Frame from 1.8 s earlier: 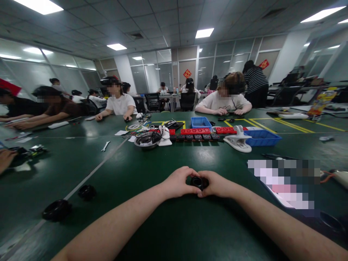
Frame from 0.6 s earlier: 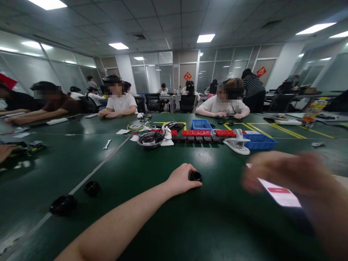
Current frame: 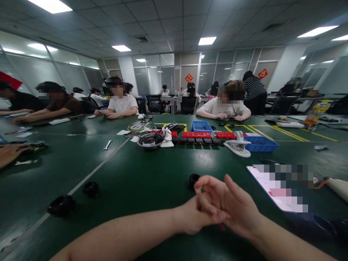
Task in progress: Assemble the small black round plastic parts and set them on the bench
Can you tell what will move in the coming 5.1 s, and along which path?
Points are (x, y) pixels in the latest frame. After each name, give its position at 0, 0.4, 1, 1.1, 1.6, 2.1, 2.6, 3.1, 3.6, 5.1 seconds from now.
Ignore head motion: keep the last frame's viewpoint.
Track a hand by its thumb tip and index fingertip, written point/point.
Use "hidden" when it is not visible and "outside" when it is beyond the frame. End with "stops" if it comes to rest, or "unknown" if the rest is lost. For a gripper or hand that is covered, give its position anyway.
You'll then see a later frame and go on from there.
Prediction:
small black round plastic part: (194, 181) (194, 181) (194, 181) (198, 181) (199, 180) (199, 177) (201, 183) stops
left hand: (230, 216)/(233, 218) (232, 215)/(231, 209) (203, 177)/(205, 166) (200, 184)/(205, 168) (200, 188)/(202, 177) (204, 183)/(196, 175) (203, 192)/(201, 178) (203, 192)/(201, 179) (206, 191)/(200, 180) (202, 192)/(200, 179)
right hand: (222, 177)/(201, 189) (216, 177)/(207, 196) (205, 182)/(198, 163) (202, 191)/(194, 167) (199, 191)/(194, 181) (195, 184)/(201, 179) (202, 196)/(196, 183) stops

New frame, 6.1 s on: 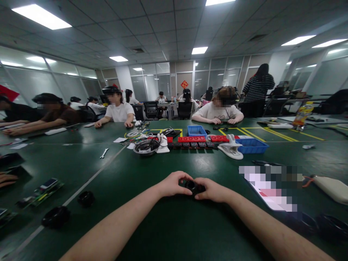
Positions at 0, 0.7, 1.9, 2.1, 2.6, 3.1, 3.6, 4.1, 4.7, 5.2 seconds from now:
right hand: (196, 199)/(191, 190) (194, 197)/(192, 189) (196, 185)/(194, 171) (197, 187)/(193, 171) (196, 197)/(189, 189) (191, 195)/(196, 187) (189, 193)/(192, 178) (195, 196)/(189, 186) (194, 196)/(189, 187) (191, 194)/(196, 188)

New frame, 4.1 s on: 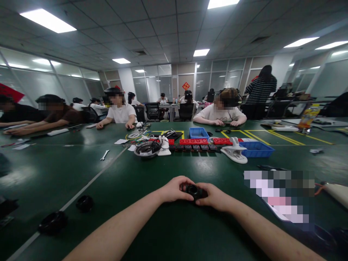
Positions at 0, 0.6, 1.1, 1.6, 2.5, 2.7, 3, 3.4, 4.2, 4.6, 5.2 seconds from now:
right hand: (198, 203)/(191, 192) (197, 203)/(192, 193) (193, 200)/(199, 194) (197, 209)/(192, 187) (200, 209)/(196, 198) (200, 209)/(195, 197) (199, 209)/(196, 198) (193, 201)/(199, 193) (200, 207)/(195, 195) stops

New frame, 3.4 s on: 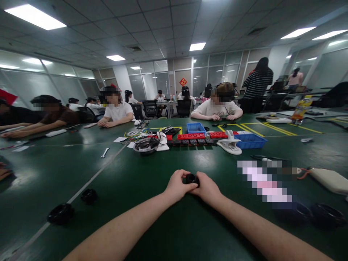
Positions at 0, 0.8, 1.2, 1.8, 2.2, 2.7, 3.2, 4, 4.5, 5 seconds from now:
left hand: (195, 186)/(190, 175) (191, 189)/(194, 176) (191, 189)/(194, 176) (191, 189)/(194, 176) (195, 186)/(191, 175) (193, 182)/(190, 173) (192, 192)/(194, 178) (193, 193)/(194, 179) (193, 193)/(194, 178) (195, 187)/(191, 176)
right hand: (189, 189)/(195, 182) (196, 192)/(191, 183) (196, 192)/(192, 185) (196, 192)/(191, 183) (193, 190)/(196, 182) (188, 190)/(191, 174) (195, 196)/(190, 184) (195, 196)/(190, 185) (194, 196)/(191, 185) (190, 191)/(195, 181)

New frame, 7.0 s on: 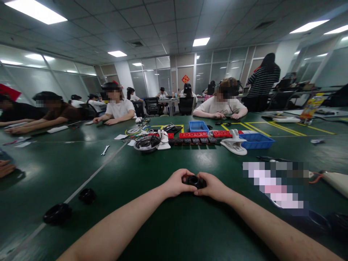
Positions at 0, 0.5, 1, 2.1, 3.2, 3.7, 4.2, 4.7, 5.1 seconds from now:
left hand: (197, 191)/(194, 178) (196, 185)/(183, 165) (180, 179)/(176, 191) outside (193, 220)/outside (179, 174)/(182, 183) (194, 194)/(187, 169) (197, 188)/(188, 177) (194, 198)/(195, 184)
right hand: (196, 194)/(198, 184) (199, 199)/(198, 178) (221, 163)/(223, 180) outside/(204, 236) unknown

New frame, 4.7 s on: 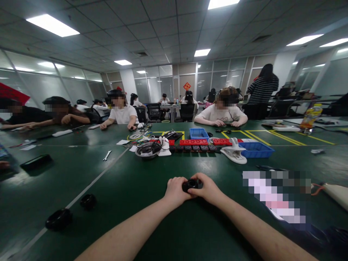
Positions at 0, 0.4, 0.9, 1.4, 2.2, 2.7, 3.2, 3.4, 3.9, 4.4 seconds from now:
small black round plastic part: (192, 185) (194, 193) (194, 191) (191, 190) (193, 193) (193, 188) (192, 189) (192, 189) (192, 194) (194, 196)
left hand: (196, 196)/(188, 185) (193, 207)/(194, 193) (194, 208)/(195, 184) (198, 204)/(192, 182) (195, 209)/(194, 194) (194, 200)/(193, 180) (195, 201)/(190, 185) (193, 199)/(190, 188) (193, 210)/(192, 196) (192, 209)/(193, 194)
right hand: (190, 191)/(192, 182) (198, 203)/(188, 190) (196, 199)/(191, 186) (193, 189)/(193, 176) (196, 204)/(188, 189) (193, 196)/(190, 180) (190, 199)/(192, 184) (189, 197)/(192, 184) (194, 205)/(189, 190) (198, 206)/(188, 190)

